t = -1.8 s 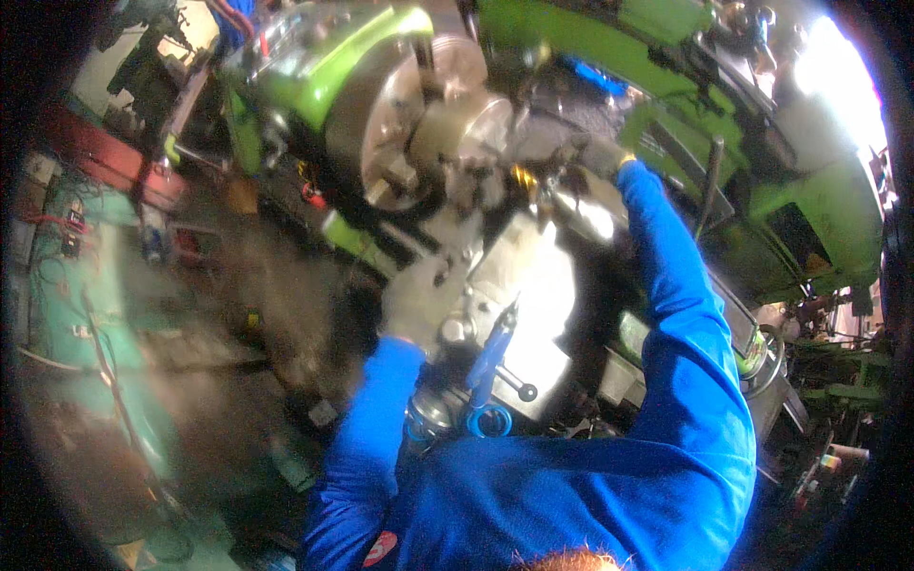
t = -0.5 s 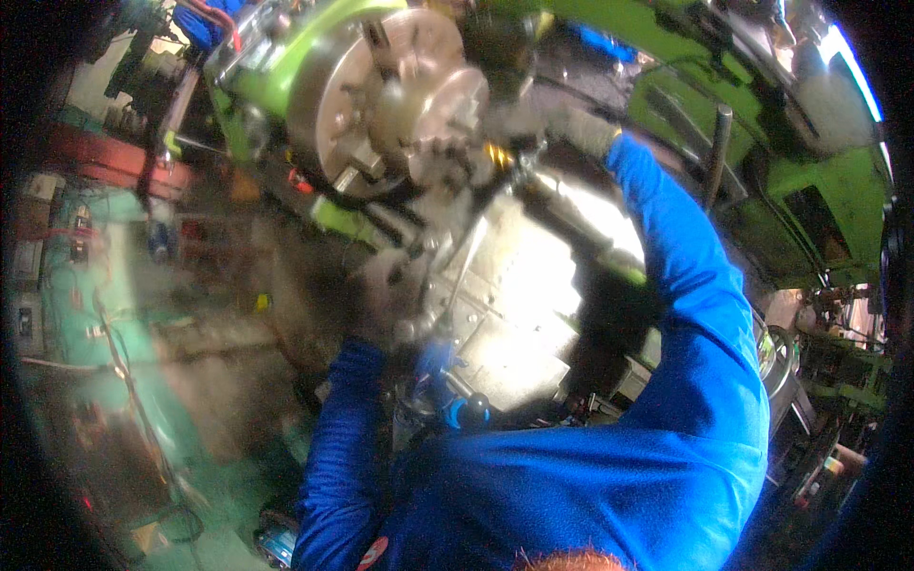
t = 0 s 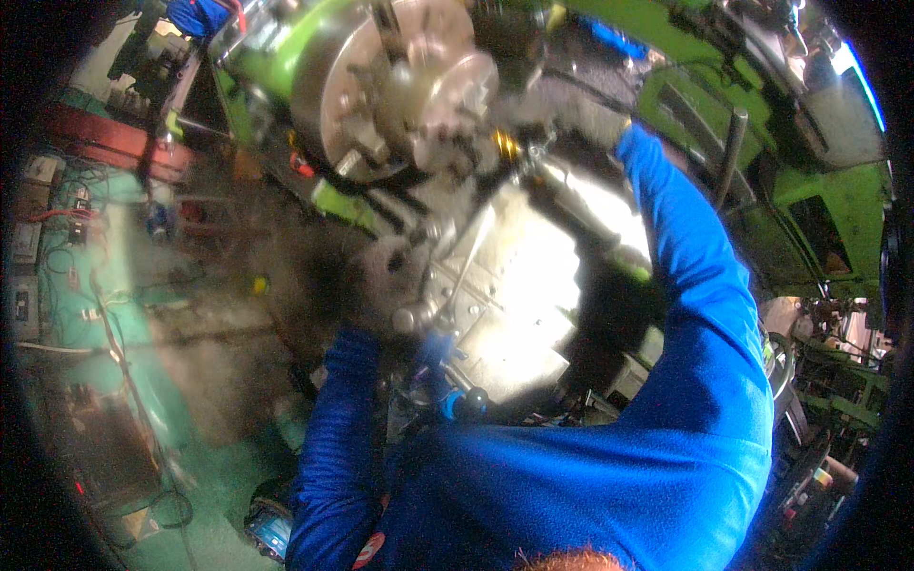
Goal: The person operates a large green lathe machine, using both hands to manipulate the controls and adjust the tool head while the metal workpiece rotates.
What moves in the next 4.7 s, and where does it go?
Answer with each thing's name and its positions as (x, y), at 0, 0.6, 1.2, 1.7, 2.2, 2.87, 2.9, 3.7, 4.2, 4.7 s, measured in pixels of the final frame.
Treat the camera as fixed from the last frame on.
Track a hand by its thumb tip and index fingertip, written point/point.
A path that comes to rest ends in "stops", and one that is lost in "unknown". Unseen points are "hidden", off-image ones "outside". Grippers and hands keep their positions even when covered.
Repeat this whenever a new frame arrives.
short steel bar: (551, 133) (546, 132) (553, 131) (550, 128) hidden hidden hidden hidden hidden (561, 81)
left hand: (422, 252)/(410, 253) (421, 257)/(409, 252) (421, 261)/(410, 260) (419, 257)/(412, 268) (412, 255)/(397, 249) (408, 263)/(401, 263) (406, 264)/(399, 261) (417, 256)/(401, 250) (427, 273)/(411, 253) (429, 253)/(414, 264)
right hand: (552, 121)/(539, 122) (554, 117)/(552, 128) (555, 113)/(560, 128) (559, 111)/(558, 124) (558, 114)/(548, 102) (563, 127)/(561, 122) (561, 126)/(560, 122) (584, 141)/(570, 137) (587, 136)/(572, 132) (578, 87)/(582, 79)

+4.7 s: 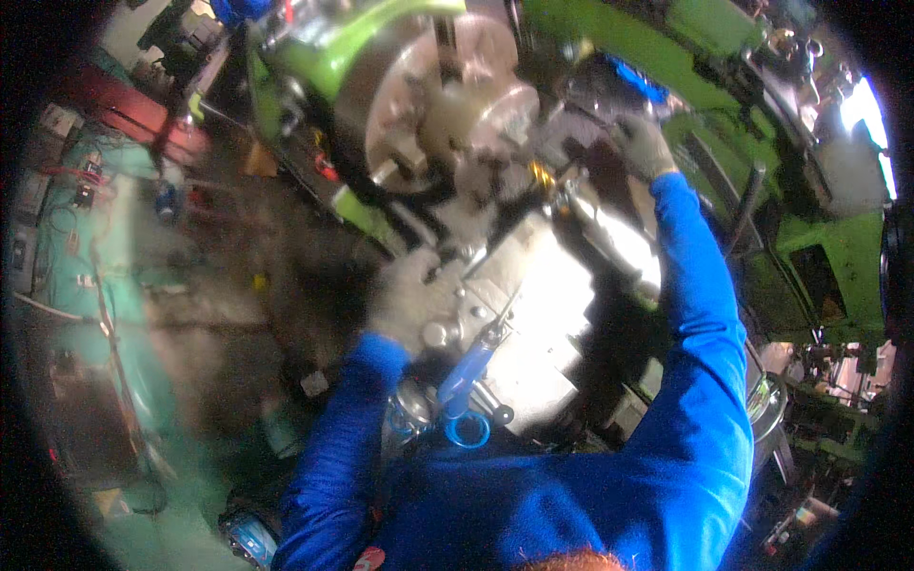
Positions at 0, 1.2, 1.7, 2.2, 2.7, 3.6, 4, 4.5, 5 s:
short steel bar: (596, 120) hidden (541, 310) hidden hidden hidden hidden hidden hidden
left hand: (459, 271)/(442, 281) (456, 268)/(449, 264) (461, 267)/(449, 268) (474, 260)/(466, 260) (485, 261)/(482, 267) (516, 231)/(510, 224) (507, 268)/(497, 254) (499, 261)/(492, 255) (487, 253)/(480, 253)
right hand: (611, 127)/(614, 120) (549, 225)/(542, 228) (565, 251)/(556, 245) (615, 278)/(600, 274) (601, 300)/(600, 285) (512, 256)/(525, 237) (550, 248)/(541, 243) (538, 230)/(535, 228) (520, 225)/(524, 228)

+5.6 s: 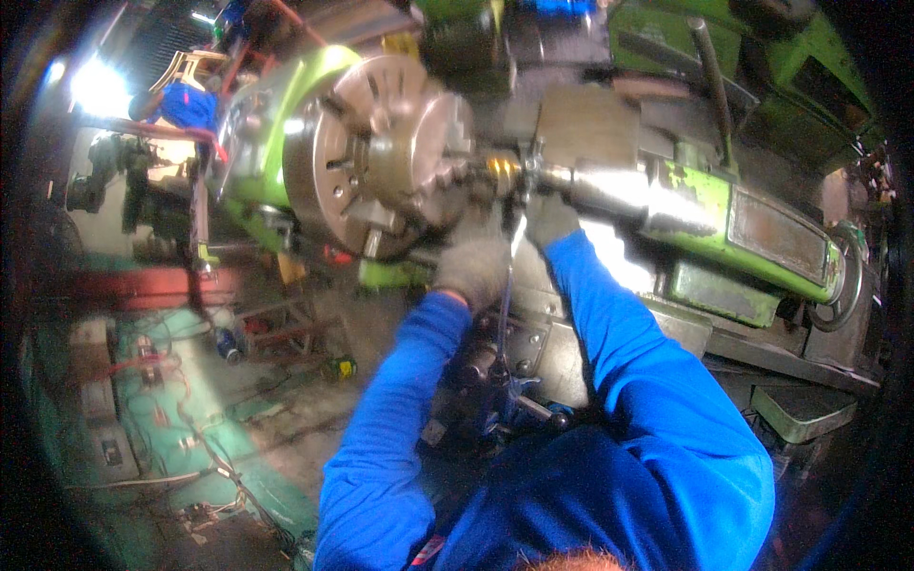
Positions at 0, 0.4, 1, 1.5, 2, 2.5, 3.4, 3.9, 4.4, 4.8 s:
left hand: (500, 261)/(496, 264) (500, 263)/(497, 265) (502, 258)/(500, 259) (506, 264)/(500, 258) (508, 260)/(501, 250) (505, 256)/(498, 245) (519, 245)/(522, 237) (529, 235)/(533, 233) stops
right hand: (526, 207)/(531, 208) (533, 200)/(533, 200) (534, 200)/(545, 201) (525, 211)/(536, 198) (527, 211)/(538, 201) (531, 209)/(537, 200) (545, 152)/(540, 140) (548, 152)/(543, 146) (547, 169)/(540, 149) (551, 163)/(544, 144)

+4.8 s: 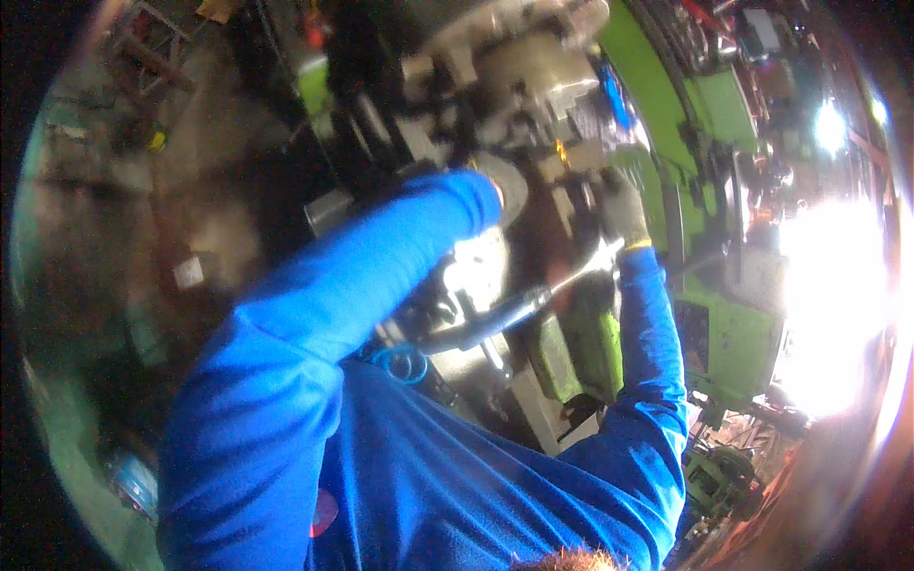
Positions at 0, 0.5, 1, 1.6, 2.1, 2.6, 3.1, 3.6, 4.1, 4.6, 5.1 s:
metal tap wrench with gold tap: (573, 176) (566, 173) (567, 176) (558, 171) (545, 165) (547, 165) (542, 165) (543, 164) (554, 172) stops
short steel bar: hidden hidden hidden hidden (540, 235) (523, 235) (537, 228) (522, 209) (522, 207) hidden hidden
left hand: (499, 203)/(499, 197) (499, 204)/(497, 198) (487, 205)/(486, 200) (510, 203)/(515, 194) (514, 197)/(502, 196) (508, 198)/(506, 185) (500, 206)/(502, 185) (499, 207)/(508, 191) (528, 179)/(522, 162) (421, 220)/(399, 192) (435, 231)/(415, 198)
right hand: (575, 185)/(581, 171) (591, 179)/(586, 169) (605, 194)/(598, 184) (532, 225)/(533, 217) (547, 272)/(544, 263) (526, 264)/(523, 264) (534, 244)/(532, 247) (526, 220)/(520, 223) (522, 221)/(523, 214) (509, 223)/(506, 217) (580, 222)/(586, 204)

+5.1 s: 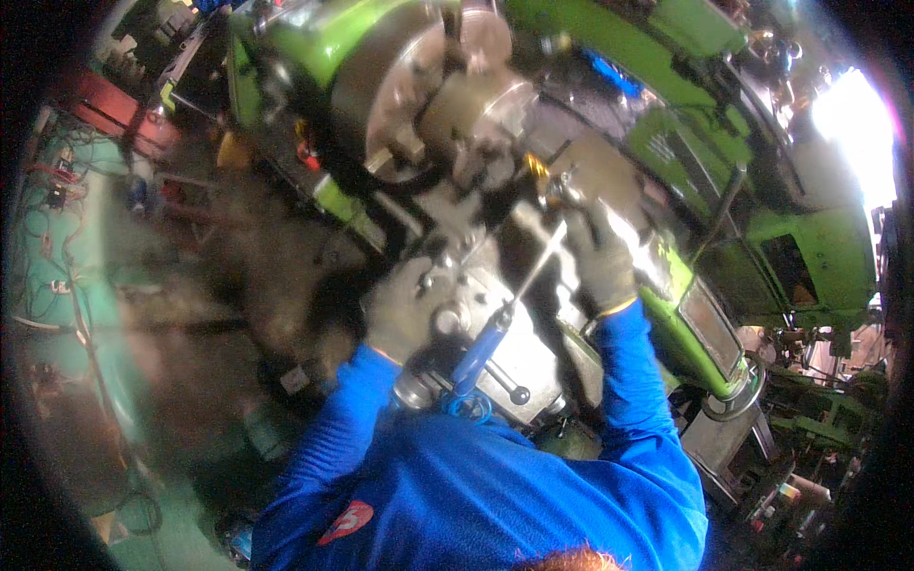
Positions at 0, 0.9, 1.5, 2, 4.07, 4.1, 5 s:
left hand: (451, 283)/(430, 261) (419, 287)/(419, 273) (433, 298)/(432, 276) (453, 281)/(440, 272) (454, 300)/(431, 268) (452, 294)/(432, 267) (451, 285)/(438, 270)
right hand: (576, 222)/(577, 202) (590, 165)/(575, 164) (597, 159)/(592, 145) (617, 274)/(619, 259) (587, 176)/(577, 168) (587, 176)/(577, 167) (594, 155)/(592, 163)

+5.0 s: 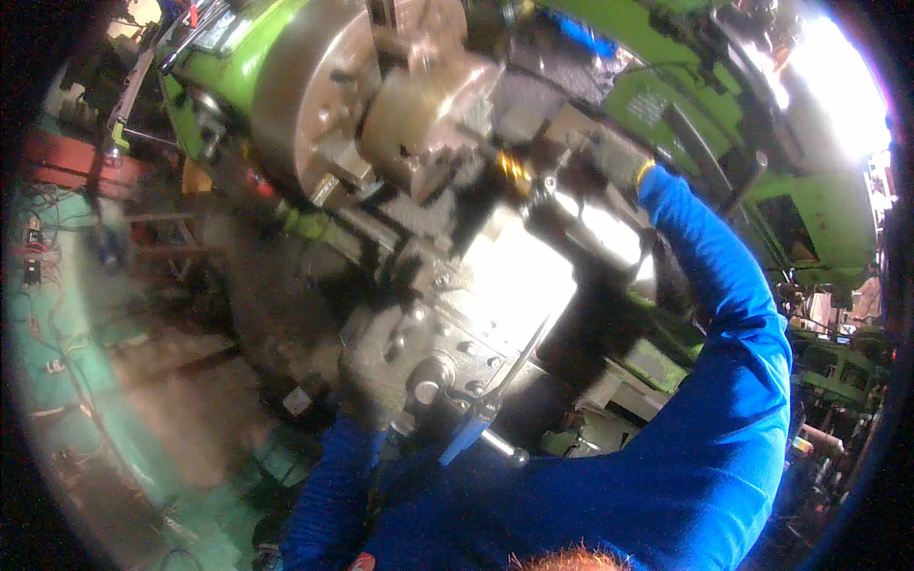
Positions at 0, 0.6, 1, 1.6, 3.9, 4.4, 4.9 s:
short steel bar: hidden hidden hidden (622, 100) hidden (763, 333) (685, 308)
left hand: (423, 333)/(405, 314) (423, 334)/(400, 312) (422, 335)/(400, 313) (423, 331)/(403, 307) (447, 292)/(437, 267) (473, 272)/(472, 246) (519, 260)/(518, 240)
right hand: (571, 140)/(569, 146) (573, 149)/(576, 158) (581, 154)/(578, 152) (612, 112)/(608, 102) unknown

